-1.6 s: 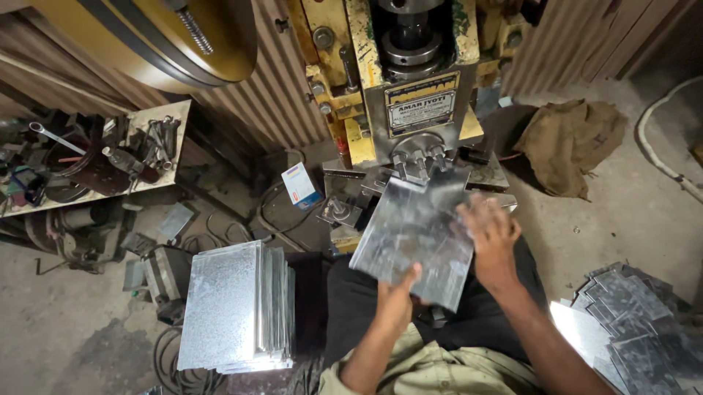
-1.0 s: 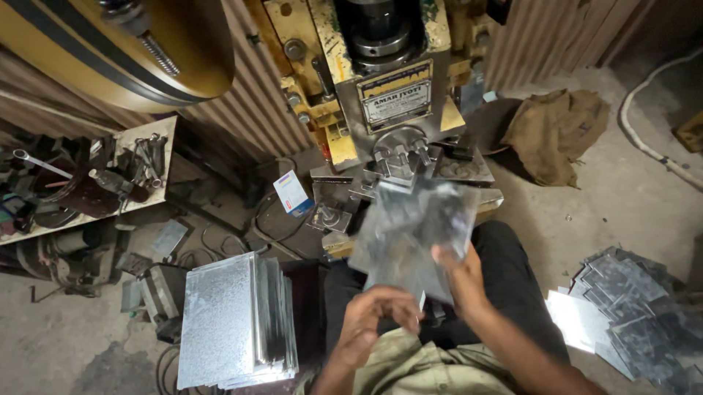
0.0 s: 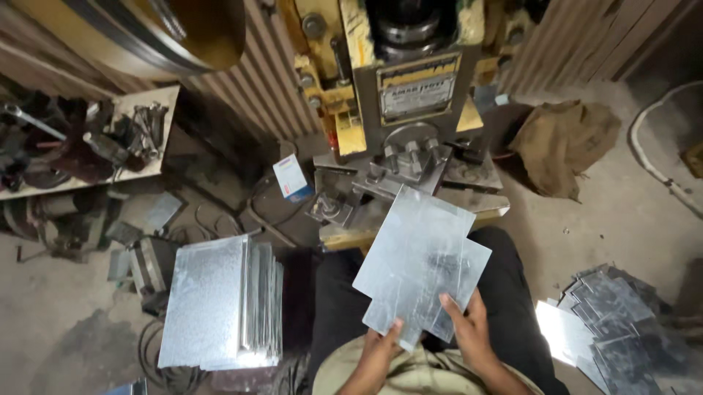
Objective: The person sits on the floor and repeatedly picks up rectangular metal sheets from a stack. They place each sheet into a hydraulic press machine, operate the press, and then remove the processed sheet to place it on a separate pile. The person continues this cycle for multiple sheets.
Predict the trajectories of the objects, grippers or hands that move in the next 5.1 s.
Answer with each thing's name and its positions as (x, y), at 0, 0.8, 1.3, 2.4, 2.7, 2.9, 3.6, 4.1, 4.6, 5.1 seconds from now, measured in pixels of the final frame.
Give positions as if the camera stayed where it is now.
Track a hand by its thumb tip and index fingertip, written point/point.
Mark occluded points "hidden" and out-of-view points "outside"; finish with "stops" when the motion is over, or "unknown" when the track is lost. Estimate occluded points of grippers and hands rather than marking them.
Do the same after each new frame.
galvanized metal sheet: (421, 267) (435, 234) (566, 292) hidden hidden hidden hidden hidden hidden hidden
galvanized metal sheet: (204, 302) (204, 302) (198, 305) (422, 276) (413, 231) (405, 221) (405, 273) (408, 233) (411, 285) (415, 218)
left hand: (393, 315)/(391, 304) (389, 256)/(387, 243) (192, 295)/(155, 308) (377, 261)/(374, 241) (397, 288)/(392, 262) (406, 295)/(410, 256) (391, 315)/(378, 302) (406, 263)/(391, 242) (367, 346)/(410, 310) (406, 335)/(419, 287)
right hand: (443, 294)/(447, 276) (470, 239)/(467, 232) (543, 280)/(548, 279) (458, 308)/(458, 287) (445, 255)/(443, 244) (441, 234)/(438, 222) (438, 297)/(437, 283) (469, 228)/(454, 220) (455, 286)/(477, 264) (440, 223)/(449, 207)

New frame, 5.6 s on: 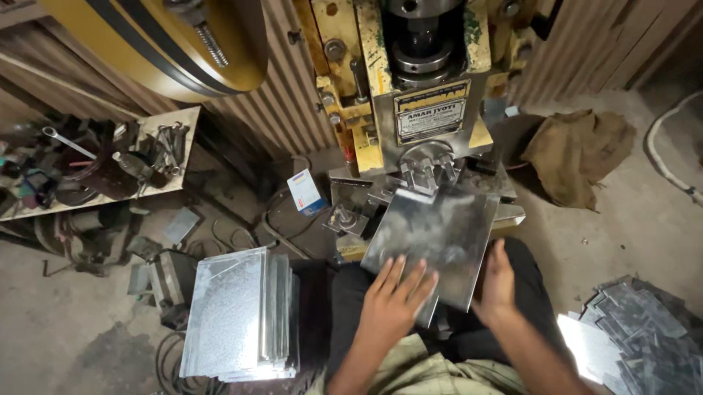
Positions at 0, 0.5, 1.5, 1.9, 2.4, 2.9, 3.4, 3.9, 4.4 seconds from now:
galvanized metal sheet: (431, 244) (421, 262) hidden hidden (625, 342) stops
galvanized metal sheet: (224, 314) (224, 314) (207, 325) (218, 315) (301, 302) (323, 316) (434, 275) (429, 243) (438, 288)
left hand: (418, 295)/(429, 274) (416, 310)/(414, 294) (210, 296)/(180, 304) (271, 300)/(225, 301) (290, 326)/(282, 315) (292, 352)/(286, 338) (366, 255)/(360, 236) (414, 303)/(433, 267) (405, 325)/(408, 303)
right hand: (489, 247)/(466, 239) (465, 274)/(454, 269) (543, 286)/(541, 284) (513, 286)/(515, 281) (464, 302)/(459, 299) (439, 334)/(428, 321) (459, 310)/(458, 289) (452, 266)/(453, 255) (475, 291)/(454, 283)

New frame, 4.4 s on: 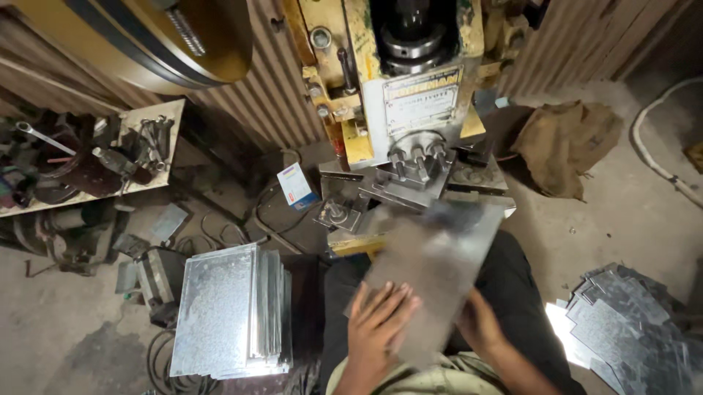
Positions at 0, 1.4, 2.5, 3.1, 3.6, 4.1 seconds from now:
galvanized metal sheet: (431, 276) (436, 259) (408, 257) (424, 224) (457, 237) hidden
left hand: (400, 314)/(402, 291) (387, 363)/(421, 331) (389, 313)/(383, 296) (410, 255)/(402, 241) (310, 263)/(310, 253) (203, 307)/(167, 323)
right hand: (468, 278)/(448, 270) (458, 291)/(466, 278) (446, 288)/(437, 280) (454, 233)/(449, 222) (494, 244)/(495, 246) (532, 278)/(537, 274)

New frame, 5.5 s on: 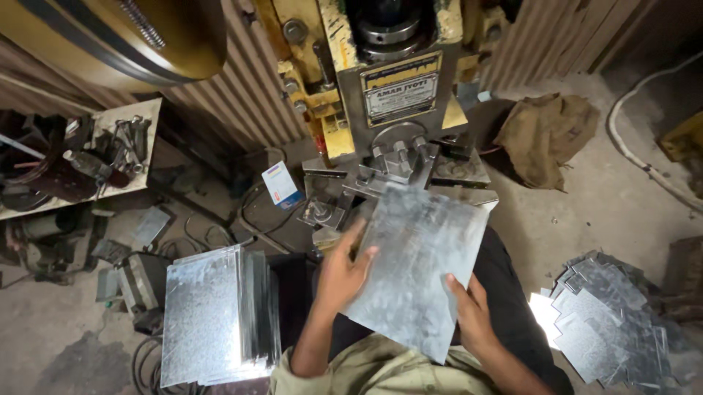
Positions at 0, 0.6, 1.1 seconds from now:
galvanized metal sheet: (415, 269) (405, 237) (400, 274)
left hand: (371, 251)/(363, 228) (392, 274)/(410, 248) (386, 321)/(376, 300)
right hand: (450, 277)/(445, 266) (446, 230)/(436, 226) (437, 298)/(435, 288)

